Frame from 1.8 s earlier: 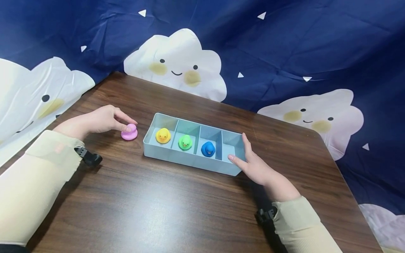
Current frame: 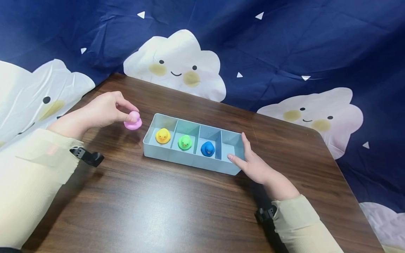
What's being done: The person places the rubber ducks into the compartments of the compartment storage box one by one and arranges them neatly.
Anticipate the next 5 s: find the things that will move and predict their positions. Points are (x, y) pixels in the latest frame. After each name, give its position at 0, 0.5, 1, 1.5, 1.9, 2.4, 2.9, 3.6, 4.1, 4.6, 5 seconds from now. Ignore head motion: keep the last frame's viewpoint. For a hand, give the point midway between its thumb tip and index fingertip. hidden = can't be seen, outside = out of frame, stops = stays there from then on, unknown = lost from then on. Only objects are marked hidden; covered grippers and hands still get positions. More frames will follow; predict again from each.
pink rubber duck: (133, 122) (149, 122) (163, 124) (179, 130) (191, 133) (205, 132) (219, 136) (233, 147) (234, 150) (231, 150) (229, 150)
left hand: (143, 116) (159, 117) (172, 121) (189, 126) (201, 129) (215, 130) (230, 133) (243, 144) (244, 147) (241, 148) (239, 147)

